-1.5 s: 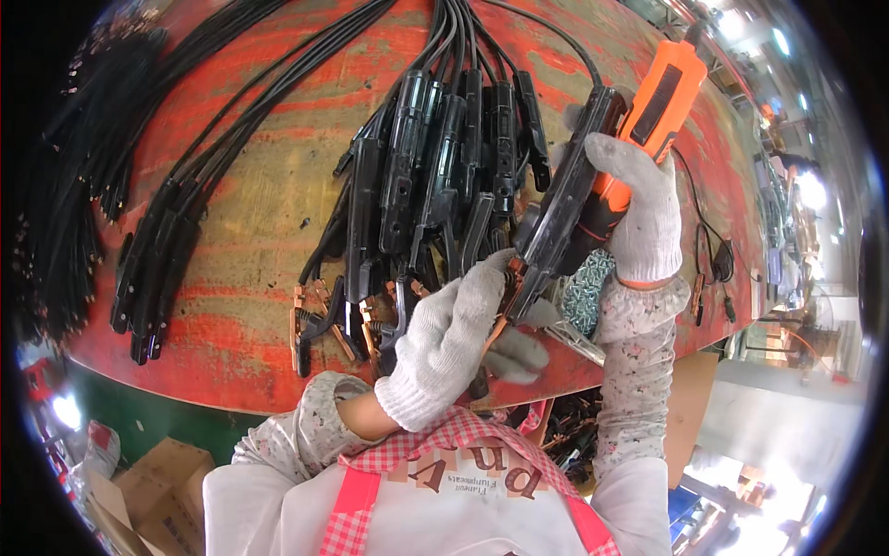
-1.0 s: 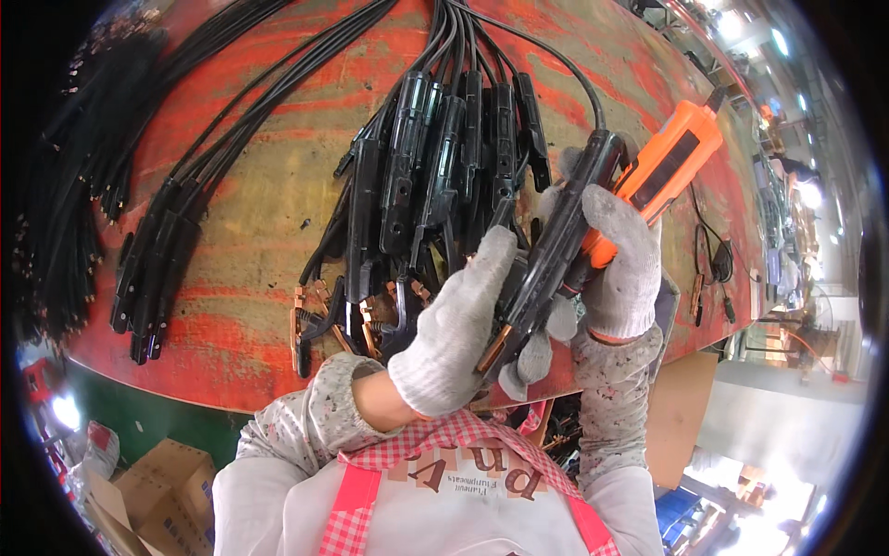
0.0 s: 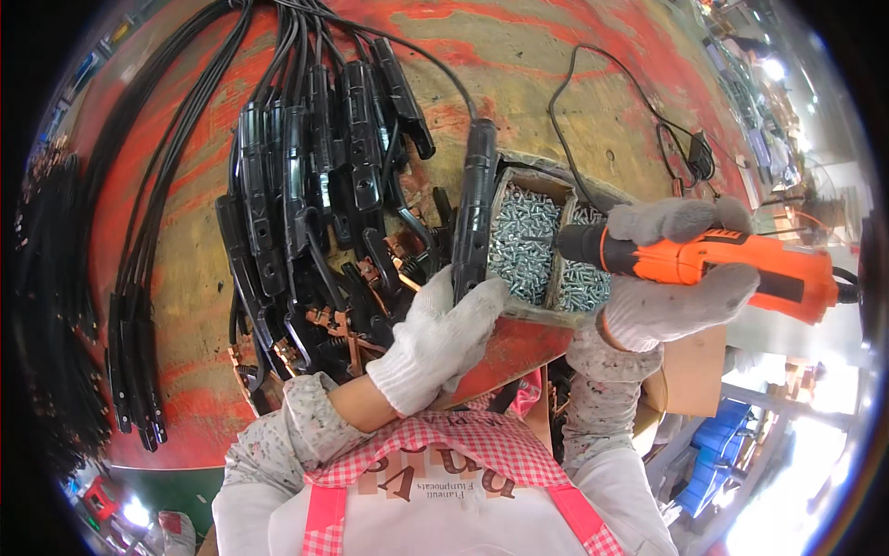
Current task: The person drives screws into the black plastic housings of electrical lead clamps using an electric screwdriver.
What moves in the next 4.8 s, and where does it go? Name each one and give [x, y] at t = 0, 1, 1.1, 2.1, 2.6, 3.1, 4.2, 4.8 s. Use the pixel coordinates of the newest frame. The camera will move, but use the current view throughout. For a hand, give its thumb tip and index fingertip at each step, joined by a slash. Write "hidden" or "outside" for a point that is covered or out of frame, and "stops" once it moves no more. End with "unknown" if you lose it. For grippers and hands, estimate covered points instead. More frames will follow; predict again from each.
orange electric screwdriver: [708, 264] [722, 324] [720, 327] [752, 306] [717, 283] [738, 329] [729, 319] [719, 297]
black clamp with cable: [472, 222] [487, 210] [484, 210] [478, 203] [444, 172] [477, 218] stops
left hand: [505, 286]/[490, 311] [512, 299]/[503, 286] [512, 300]/[503, 288] [477, 265]/[483, 300] [436, 232]/[437, 201] [508, 287]/[481, 247] stops
right hand: [752, 284]/[725, 195] [805, 386]/[788, 268] [799, 392]/[783, 273] [796, 341]/[774, 257] [743, 283]/[726, 236] [811, 414]/[802, 306] [811, 392]/[784, 280] [806, 388]/[760, 265]

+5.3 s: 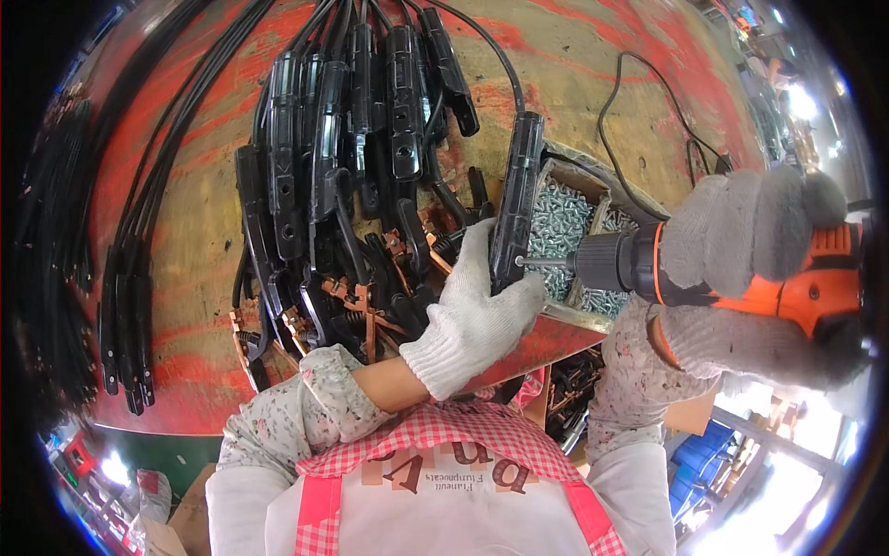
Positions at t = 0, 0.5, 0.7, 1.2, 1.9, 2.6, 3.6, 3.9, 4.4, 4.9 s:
orange electric screwdriver: [743, 275] [748, 290] [759, 283] [737, 378] [736, 413] [771, 367] [683, 185] [345, 111] outside outside
black clamp with cable: [515, 208] [519, 208] [521, 213] [518, 217] [518, 212] [447, 227] [175, 335] stops
black clamp with cable: [256, 225] [256, 225] [256, 225] [256, 225] [256, 225] [256, 225] [259, 237] [328, 211] [398, 118] [425, 161]
left hand: [541, 281]/[514, 236] [547, 278]/[514, 230] [540, 267]/[519, 242] [491, 226]/[517, 250] [510, 255]/[511, 248] [459, 342]/[445, 272] [265, 328]/[257, 237] [398, 360]/[308, 201] [400, 299]/[453, 302] [433, 375]/[398, 269]
right hand: [830, 378]/[795, 267] [842, 378]/[791, 272] [845, 347]/[791, 281] [807, 459]/[802, 369] [726, 551]/[781, 359] [834, 405]/[812, 355] [753, 204]/[656, 108] [306, 166]/[316, 99] [385, 41]/outside [433, 57]/outside

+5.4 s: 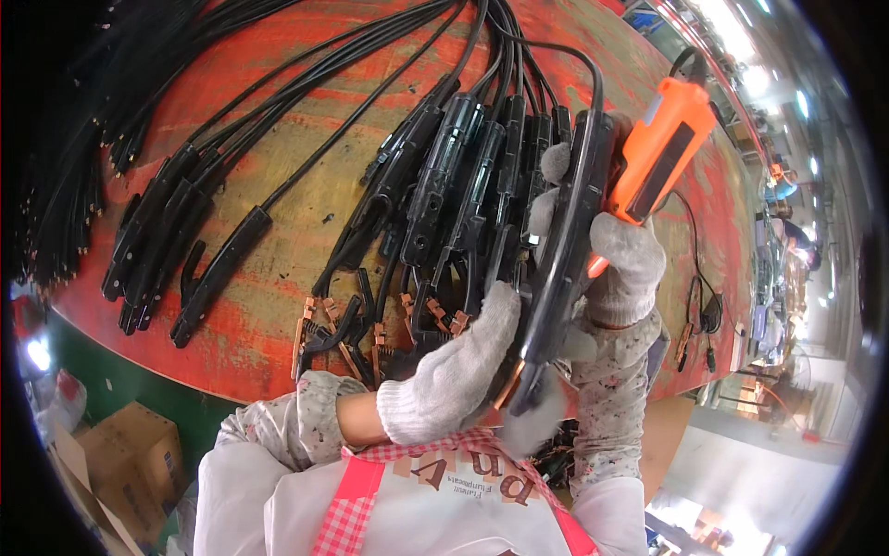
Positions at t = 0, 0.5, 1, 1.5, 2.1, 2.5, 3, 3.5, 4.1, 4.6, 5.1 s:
orange electric screwdriver: [646, 174] [661, 216] [655, 243] [713, 378] [704, 393] [711, 413] [708, 421] [707, 416] [711, 425] [711, 406] [716, 424]
black clamp with cable: [563, 257] [573, 281] [570, 283] [604, 283] [588, 288] [587, 290] [587, 291] [579, 289] [587, 287] [607, 226] [587, 291]
left hand: [518, 367]/[566, 326] [515, 263]/[567, 328] [530, 361]/[530, 368] [584, 363]/[576, 354] [573, 365]/[564, 352] [573, 365]/[567, 349] [572, 366]/[567, 347] [566, 364]/[559, 350] [567, 358]/[563, 350] [574, 248]/[558, 310] [581, 351]/[567, 320]
right hand: [614, 227]/[608, 121] [619, 230]/[627, 167] [600, 246]/[637, 203] [746, 379]/[748, 340] [746, 406]/[745, 361] [760, 445]/[761, 390] [750, 474]/[764, 399] [740, 476]/[767, 391] [728, 485]/[754, 415] [724, 402]/[720, 375] [750, 444]/[746, 395]

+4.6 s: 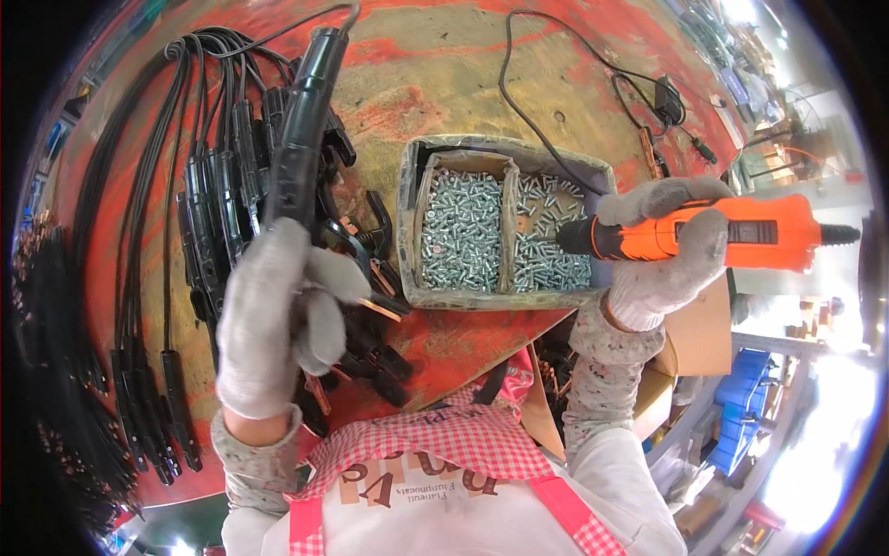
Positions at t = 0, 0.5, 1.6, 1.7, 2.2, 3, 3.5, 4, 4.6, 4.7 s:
orange electric screwdriver: [702, 236] [723, 265] [673, 320] [664, 328] [629, 287] [619, 237] [709, 50] [676, 62] [562, 146] [549, 143]
black clamp with cable: [296, 160] [403, 212] [409, 210] [414, 210] [401, 211] [401, 214] stops
left hand: [275, 221]/[346, 275] [447, 280]/[425, 251] [458, 276]/[424, 244] [462, 277]/[425, 243] [451, 265]/[429, 251] [450, 276]/[426, 246] [442, 281]/[421, 258] [444, 275]/[423, 248] stops
right hand: [716, 223]/[690, 179] [799, 277]/[749, 191] [799, 464]/[807, 289] [776, 500]/[783, 314] [773, 495]/[720, 340] [811, 322]/[690, 82] [845, 198]/[692, 8] [775, 60]/outside [706, 43]/[551, 7] [696, 34]/[516, 0]

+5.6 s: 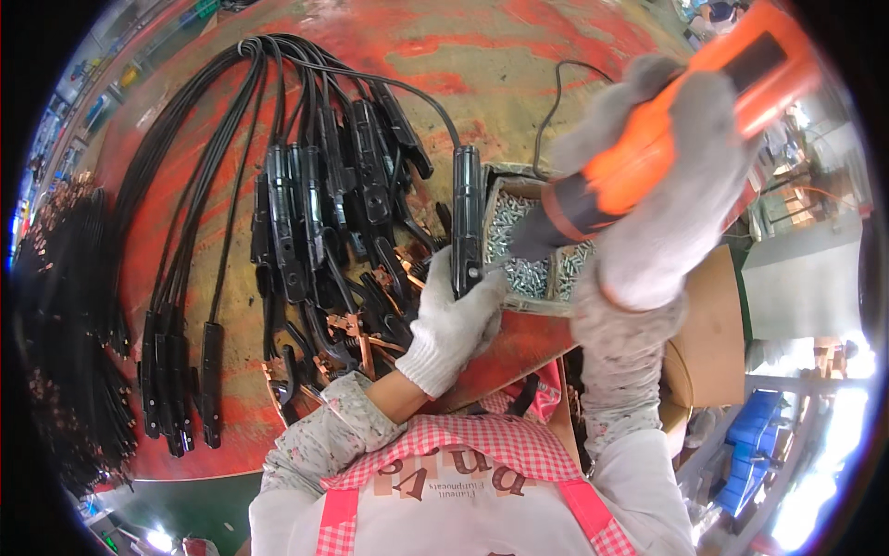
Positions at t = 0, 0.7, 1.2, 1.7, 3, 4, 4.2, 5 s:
orange electric screwdriver: [660, 139] [668, 215] [708, 269] [792, 283] [528, 151] [514, 174] [408, 162] [233, 101]
black clamp with cable: [467, 227] [197, 336] stops
black clamp with cable: [263, 247] [263, 247] [263, 247] [263, 247] [263, 247] [240, 298] [244, 256] [272, 195]
black clamp with bare copper jaw: hidden hidden hidden hidden [269, 273] [261, 326] [244, 287] [244, 287]
left hand: [498, 271]/[483, 265] [178, 274]/[152, 250] [535, 275]/[543, 262] [431, 147]/[430, 143] [263, 292]/[250, 288] [235, 281]/[259, 276] [264, 236]/[269, 253] [349, 307]/[384, 308]
right hand: [775, 111]/[682, 68] [669, 174]/[673, 172] [751, 259]/[745, 224] [826, 313]/[821, 276] [476, 140]/[512, 70] [462, 178]/[498, 98] [367, 182]/[389, 122] [216, 123]/[226, 113]

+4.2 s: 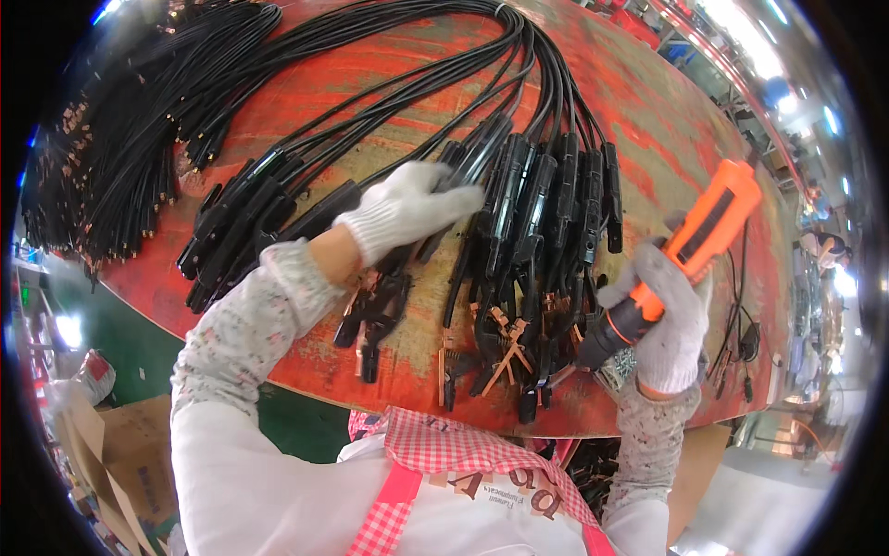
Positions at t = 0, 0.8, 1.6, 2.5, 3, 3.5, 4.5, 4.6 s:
orange electric screwdriver: [674, 264] [621, 113] [683, 210] [691, 244] [746, 318] [735, 394] [735, 411] [735, 411]
black clamp with cable: [444, 195] [588, 204] [596, 277] [603, 285] [599, 275] [633, 311] stops
left hand: [482, 197]/[452, 208] [536, 315]/[535, 329] [519, 294]/[584, 353] [549, 258]/[592, 317] [570, 365]/[558, 343] [623, 369]/[607, 375] [611, 385]/[600, 374] [613, 384]/[602, 373]
right hand: [655, 259]/[666, 222] [613, 118]/[583, 99] [641, 233]/[645, 170] [640, 251]/[650, 202] [758, 302]/[746, 271] [759, 421]/[748, 357] [781, 447]/[781, 393] [781, 444]/[779, 390]

